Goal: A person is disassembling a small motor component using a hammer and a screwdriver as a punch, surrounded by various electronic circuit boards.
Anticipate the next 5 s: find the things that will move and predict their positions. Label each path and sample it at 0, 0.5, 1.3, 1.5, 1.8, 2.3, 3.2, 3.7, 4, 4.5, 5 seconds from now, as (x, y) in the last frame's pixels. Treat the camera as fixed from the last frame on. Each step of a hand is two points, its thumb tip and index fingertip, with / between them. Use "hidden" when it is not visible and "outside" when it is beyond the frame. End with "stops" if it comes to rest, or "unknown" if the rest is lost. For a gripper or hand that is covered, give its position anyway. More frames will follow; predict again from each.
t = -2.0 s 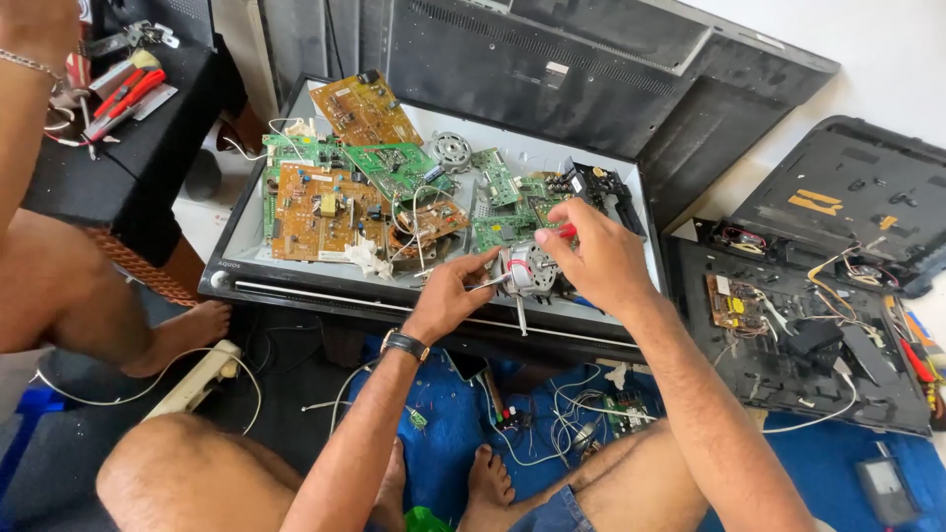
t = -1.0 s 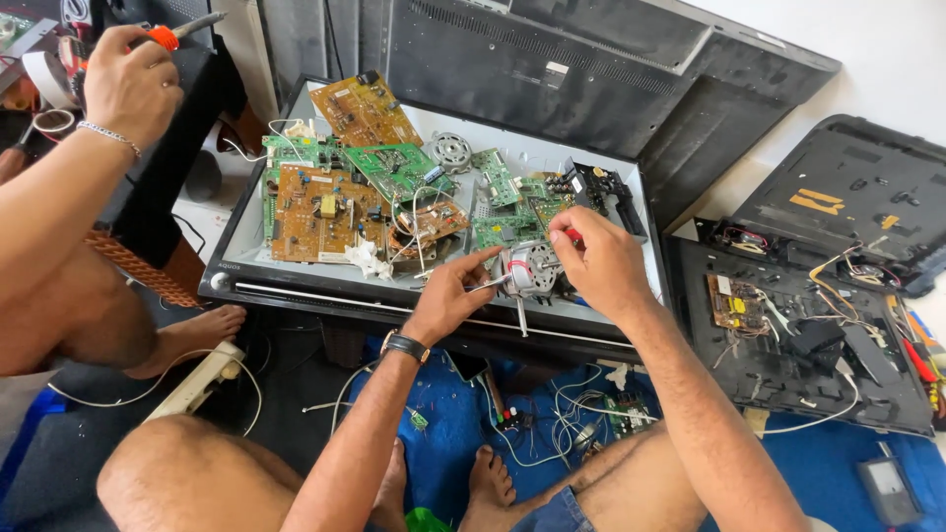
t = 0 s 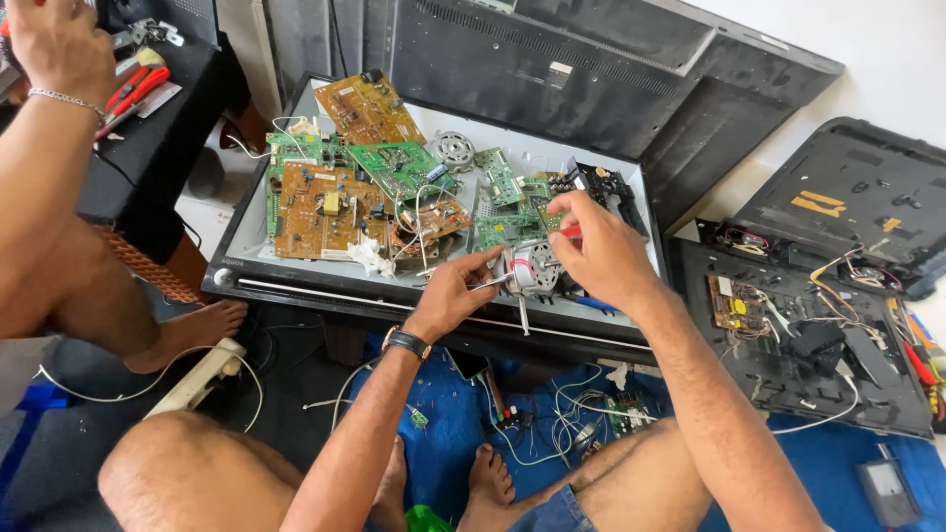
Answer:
small red-handled screwdriver: (571, 232) (569, 236) (570, 228) (574, 227) (584, 222) (590, 265) (599, 337) (549, 411) (562, 408) hidden hidden
left hand: (492, 294)/(499, 251) (491, 293)/(498, 253) (490, 291)/(495, 254) (489, 291)/(495, 253) (489, 290)/(497, 252) (489, 292)/(494, 253) (486, 310)/(477, 264) (526, 394)/(523, 402) (543, 396)/(536, 406) (529, 407)/(527, 392) (490, 369)/(489, 349)
right hand: (555, 242)/(553, 215) (559, 242)/(553, 222) (558, 243)/(554, 226) (562, 241)/(557, 227) (590, 197)/(587, 210) (515, 249)/(523, 252) (573, 337)/(570, 331) (519, 417)/(517, 404) (534, 404)/(531, 406) (642, 288)/(642, 289) (586, 298)/(602, 255)

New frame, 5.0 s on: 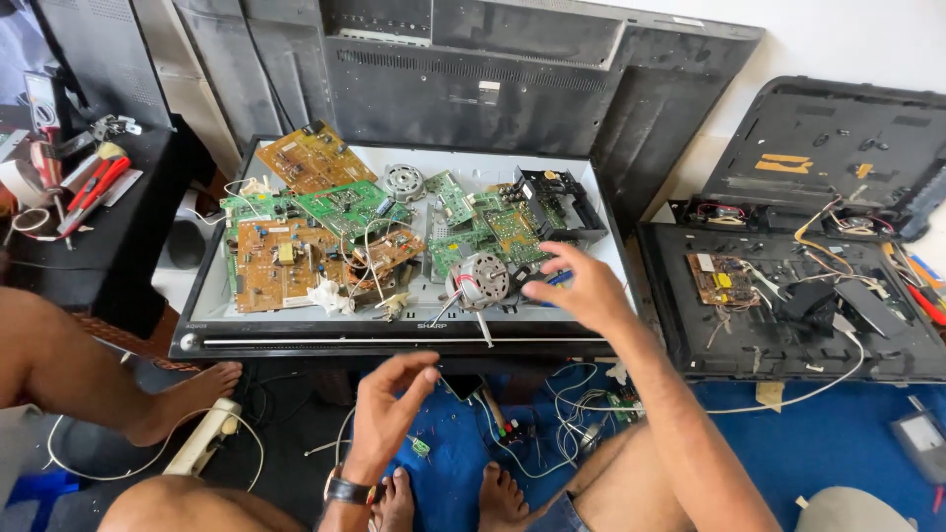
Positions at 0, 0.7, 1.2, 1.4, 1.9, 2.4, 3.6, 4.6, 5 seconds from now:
perforated silver motor end cap: (488, 278) (489, 277) (490, 280) (488, 277) (551, 231) (537, 285) (551, 290) hidden hidden
motor stator with copper windings: (467, 284) (470, 277) (471, 283) (469, 280) (476, 281) (479, 281) (552, 235) (542, 274) (542, 274)
silver motor housing with rotor shaft: (454, 288) (456, 288) (456, 291) (455, 290) (459, 292) (461, 291) (473, 288) (467, 291) (464, 293)
left hand: (436, 376)/(436, 357) (482, 308)/(461, 254) (482, 312)/(462, 257) (481, 312)/(463, 258) (481, 310)/(465, 255) (481, 310)/(463, 253) (478, 311)/(464, 254) (479, 319)/(459, 263) (477, 321)/(463, 266)
right hand: (526, 291)/(540, 246) (463, 305)/(485, 254) (466, 310)/(491, 258) (460, 303)/(493, 261) (527, 261)/(556, 219) (540, 277)/(553, 297) (548, 251)/(567, 219) (479, 306)/(487, 265) (481, 305)/(485, 283)

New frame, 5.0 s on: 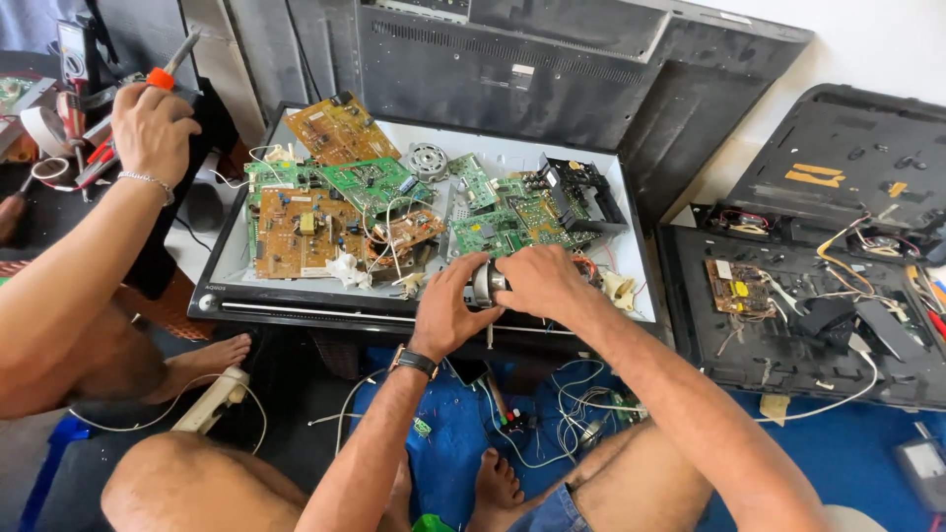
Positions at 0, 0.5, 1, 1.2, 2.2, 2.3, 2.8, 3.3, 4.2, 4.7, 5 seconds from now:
small red-handled screwdriver: hidden hidden hidden hidden (546, 343) (541, 349) (518, 307) hidden hidden (524, 321) (532, 339)
silver motor housing with rotor shaft: (486, 284) (494, 292) (494, 297) (496, 295) (485, 260) (479, 261) (484, 270) (493, 280) (479, 267) (448, 249) (451, 253)
left hand: (499, 313)/(489, 257) (505, 319)/(496, 265) (505, 322)/(500, 268) (507, 327)/(500, 268) (470, 270)/(484, 256) (468, 271)/(479, 256) (468, 274)/(485, 263) (481, 297)/(493, 258) (466, 280)/(480, 246) (416, 246)/(458, 228) (423, 245)/(464, 239)
right hand: (502, 297)/(507, 275) (493, 309)/(528, 298) (511, 313)/(524, 289) (502, 307)/(526, 301) (499, 265)/(493, 277) (476, 271)/(500, 294) (492, 265)/(486, 293) (483, 305)/(513, 301) (473, 294)/(498, 281) (534, 255)/(525, 243) (528, 275)/(509, 266)

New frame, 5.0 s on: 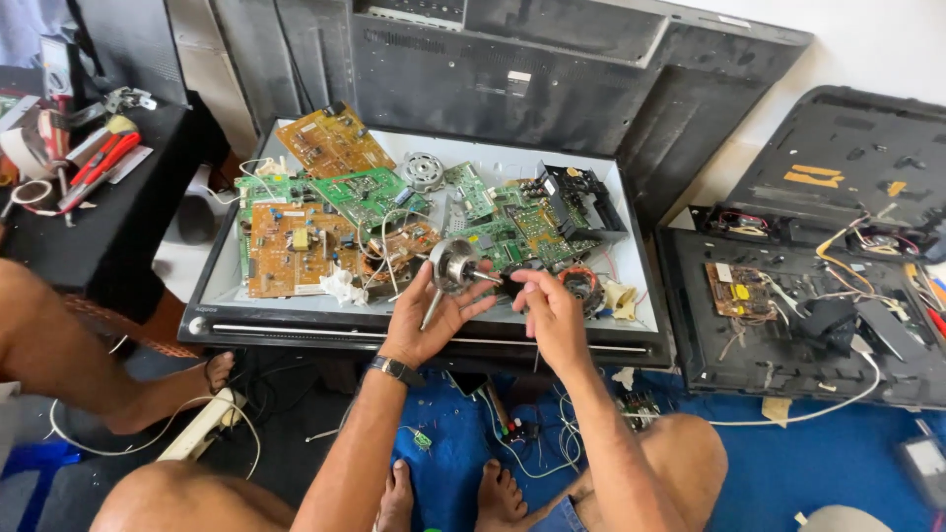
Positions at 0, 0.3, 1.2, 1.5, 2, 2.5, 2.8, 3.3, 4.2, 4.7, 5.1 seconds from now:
small red-handled screwdriver: (537, 355) hidden hidden hidden hidden hidden hidden hidden hidden hidden (529, 321)
silver motor housing with rotor shaft: (454, 266) (470, 275) (463, 271) (466, 274) (466, 283) (469, 283) (463, 274) (466, 275) (484, 291) (488, 294) (489, 297)
left hand: (425, 259)/(467, 252) (448, 267)/(477, 270) (433, 256)/(477, 268) (439, 265)/(475, 268) (445, 281)/(472, 269) (460, 301)/(467, 256) (452, 300)/(444, 247) (459, 304)/(448, 247) (481, 323)/(476, 258) (482, 324)/(485, 265) (484, 326)/(489, 269)
right hand: (532, 289)/(512, 279) (577, 327)/(584, 295) (564, 319)/(571, 292) (563, 319)/(570, 293) (563, 319)/(569, 295) (561, 320)/(567, 296) (561, 319)/(567, 294) (565, 319)/(570, 294) (567, 318)/(572, 292) (546, 330)/(556, 296) (499, 313)/(499, 296)

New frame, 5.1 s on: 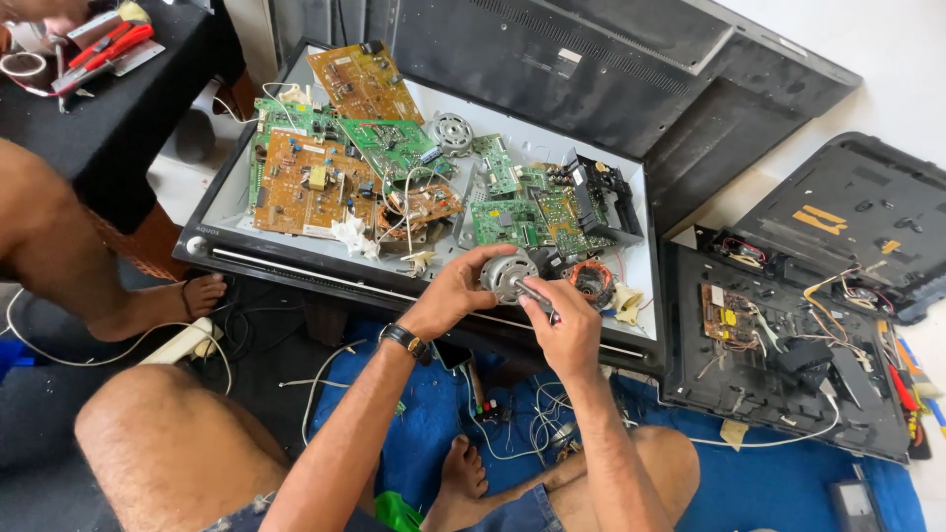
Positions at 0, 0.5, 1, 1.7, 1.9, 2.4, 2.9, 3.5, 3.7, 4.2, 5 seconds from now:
small red-handled screwdriver: (547, 309) (553, 307) (537, 292) (539, 292) (539, 292) hidden hidden hidden (543, 326) (551, 323) (551, 323)
silver motor housing with rotor shaft: (510, 278) (513, 281) (505, 277) (505, 280) (506, 280) (506, 272) (493, 248) (480, 237) (482, 241) (482, 240) (486, 248)
left hand: (499, 306)/(514, 249) (501, 307)/(515, 253) (486, 291)/(499, 246) (482, 292)/(496, 252) (481, 292)/(498, 251) (480, 281)/(502, 238) (467, 259)/(486, 222) (454, 238)/(484, 227) (453, 234)/(493, 231) (444, 224)/(504, 236) (455, 237)/(505, 239)
right hand: (518, 296)/(522, 279) (520, 289)/(525, 275) (500, 275)/(512, 262) (506, 269)/(508, 264) (504, 270)/(509, 264) (533, 268)/(520, 258) (584, 258)/(563, 256) (521, 300)/(524, 304) (521, 308)/(525, 303) (519, 314)/(529, 304) (531, 311)/(538, 302)

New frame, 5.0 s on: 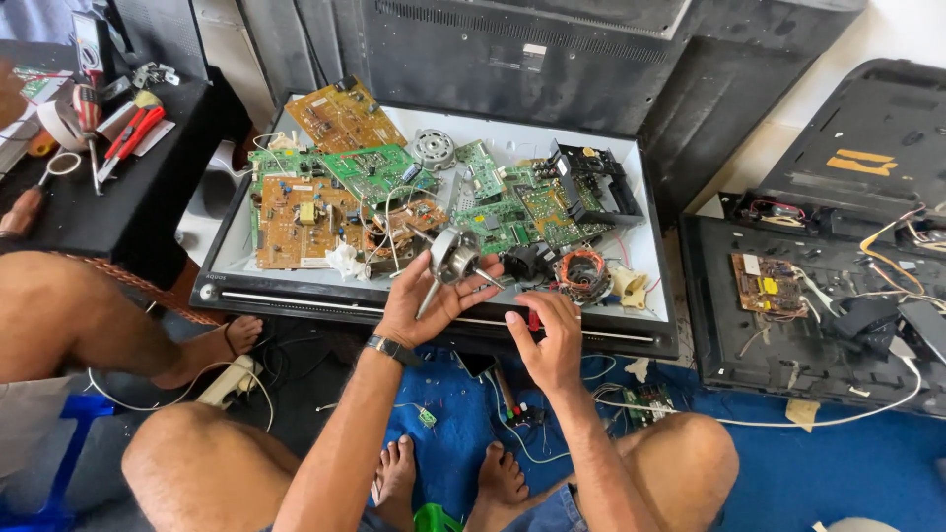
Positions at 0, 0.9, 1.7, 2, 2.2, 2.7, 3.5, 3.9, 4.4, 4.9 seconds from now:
silver motor housing with rotor shaft: (454, 254) (460, 262) (460, 262) (456, 260) (459, 263) (464, 262) (466, 269) (469, 272) stops
left hand: (420, 248)/(473, 242) (438, 256)/(463, 256) (430, 254)/(452, 261) (427, 252)/(455, 261) (429, 254)/(464, 258) (437, 263)/(465, 257) (439, 265)/(465, 256) (444, 273)/(469, 249) (447, 274)/(472, 249) (454, 269)/(476, 244)
right hand: (507, 310)/(515, 300) (480, 282)/(492, 262) (484, 276)/(492, 266) (480, 279)/(478, 271) (489, 270)/(493, 263) (490, 268)/(482, 289) (493, 272)/(483, 295) (490, 284)/(495, 280) (495, 291)/(497, 284) (642, 345)/(639, 337)

